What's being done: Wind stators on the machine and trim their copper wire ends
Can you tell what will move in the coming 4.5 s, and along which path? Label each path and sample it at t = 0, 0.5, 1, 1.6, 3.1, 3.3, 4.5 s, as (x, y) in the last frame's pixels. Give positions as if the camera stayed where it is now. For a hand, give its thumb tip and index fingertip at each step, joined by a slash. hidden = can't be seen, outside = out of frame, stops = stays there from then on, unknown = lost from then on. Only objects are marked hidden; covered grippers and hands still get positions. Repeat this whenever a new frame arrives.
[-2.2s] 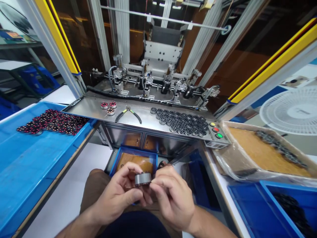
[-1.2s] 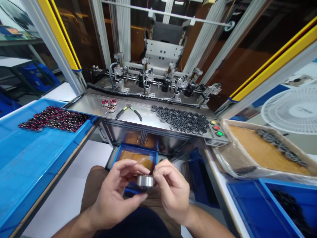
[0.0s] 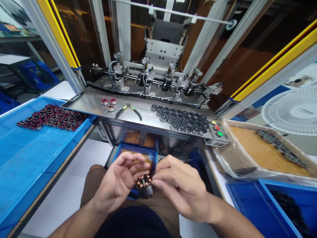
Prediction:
copper-wound stator: (145, 186) (145, 175) (143, 175) (146, 175) (153, 177) (151, 177) (141, 185)
left hand: (127, 184)/(138, 162) (130, 181)/(138, 158) (138, 185)/(143, 163) (144, 184)/(153, 166) (146, 189)/(144, 159) (151, 189)/(152, 165) (131, 191)/(148, 178)
right hand: (157, 181)/(152, 185) (162, 169)/(156, 177) (162, 172)/(158, 180) (164, 170)/(162, 178) (148, 186)/(157, 169) (154, 186)/(160, 171) (154, 179)/(150, 186)

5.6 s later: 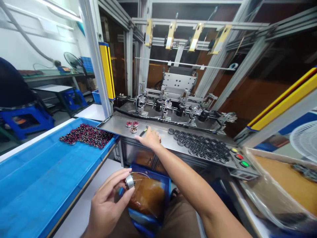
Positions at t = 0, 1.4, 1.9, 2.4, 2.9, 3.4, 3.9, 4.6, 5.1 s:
copper-wound stator: (129, 181) (161, 188) (160, 189) (160, 192) (161, 196) (165, 200) (164, 202) (164, 197) (164, 199)
green and black wire cutters: (145, 132) (182, 217) (180, 219) (180, 221) (180, 222) (182, 222) (182, 208) (194, 228) (191, 223)
left hand: (130, 187)/(129, 173) (162, 195)/(162, 178) (162, 197)/(162, 179) (157, 193)/(161, 185) (158, 200)/(163, 192) (161, 204)/(167, 196) (159, 211)/(165, 194) (155, 202)/(169, 197) (152, 207)/(163, 198)
right hand: (137, 135)/(150, 128) outside/(172, 202) outside/(170, 206) outside/(172, 203) outside/(171, 205) outside/(173, 203) (184, 234)/(172, 196) outside/(182, 220) outside/(181, 214)

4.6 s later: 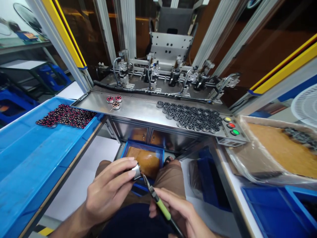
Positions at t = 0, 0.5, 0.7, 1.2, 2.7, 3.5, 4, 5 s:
copper-wound stator: (135, 172) (135, 173) (134, 173) (134, 171) (58, 176) (55, 126) hidden hidden
copper-wound stator: (116, 106) (116, 106) (116, 106) (116, 106) (116, 106) (116, 106) (116, 106) (105, 145)
green and black wire cutters: (159, 202) (155, 199) (154, 199) (161, 189) hidden (141, 106) (138, 105) (136, 108)
left hand: (128, 176)/(137, 173) (125, 181)/(128, 175) (125, 180)/(126, 175) (128, 178)/(130, 171) (62, 175)/(60, 152) (58, 123)/(55, 122) (83, 108)/(81, 105) (109, 150)/(92, 131)
right hand: outside/(153, 191) outside/(151, 187) (161, 237)/(149, 187) (162, 216)/(152, 177) unknown

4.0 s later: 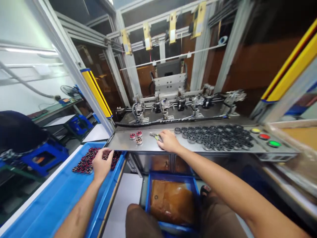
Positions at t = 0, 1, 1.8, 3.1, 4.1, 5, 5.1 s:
copper-wound stator: (139, 141) (150, 189) (178, 222) (190, 231) (184, 235) (182, 231) (184, 235)
left hand: (112, 151)/(109, 148) (153, 195)/(139, 178) (178, 230)/(172, 207) outside/(177, 207) outside/(183, 221) outside/(182, 215) outside/(184, 217)
right hand: (157, 141)/(159, 137) (164, 169)/(161, 165) outside outside/(210, 237) (203, 219)/(204, 230) (202, 230)/(203, 235) (201, 232)/(202, 237)

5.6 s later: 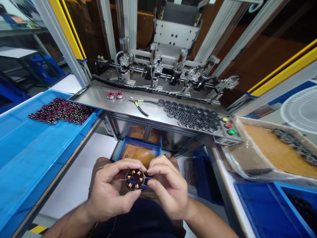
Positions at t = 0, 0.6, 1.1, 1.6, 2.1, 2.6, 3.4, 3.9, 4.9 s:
copper-wound stator: (135, 180) (137, 181) (142, 183) (140, 180) (144, 170) (145, 176) (146, 179) (145, 178) (150, 178)
left hand: (139, 187)/(141, 168) (143, 193)/(144, 170) (147, 201)/(150, 172) (147, 188)/(136, 172) (136, 177)/(146, 166) (129, 186)/(130, 169) (147, 192)/(136, 174) (146, 192)/(135, 173) (147, 181)/(152, 171)
right hand: (152, 180)/(149, 177) (147, 198)/(149, 176) (150, 199)/(149, 196) (154, 179)/(149, 184) (156, 172)/(153, 177) (158, 171)/(155, 178) (157, 172)/(157, 184) (154, 171)/(154, 182) (164, 198)/(173, 172)

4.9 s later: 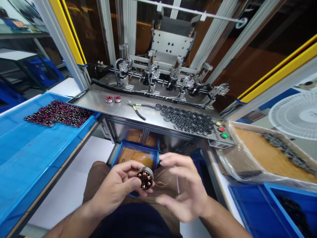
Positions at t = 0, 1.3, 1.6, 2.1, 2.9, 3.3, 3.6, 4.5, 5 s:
copper-wound stator: (145, 178) (135, 180) (135, 182) (141, 186) (137, 163) (140, 170) (145, 174) (139, 170) (136, 181)
left hand: (143, 181)/(148, 172) (120, 172)/(131, 162) (132, 174)/(149, 188) (137, 168)/(153, 195) (135, 174)/(131, 161) (139, 185)/(134, 168) (143, 189)/(144, 160) (138, 179)/(143, 161) (130, 186)/(140, 172)
right hand: (158, 197)/(166, 171) (155, 174)/(148, 179) (153, 179)/(146, 183) (153, 180)/(151, 183) (140, 176)/(144, 184) (152, 175)/(136, 178) (145, 180)/(148, 164) (157, 200)/(162, 179) (155, 176)/(151, 175)

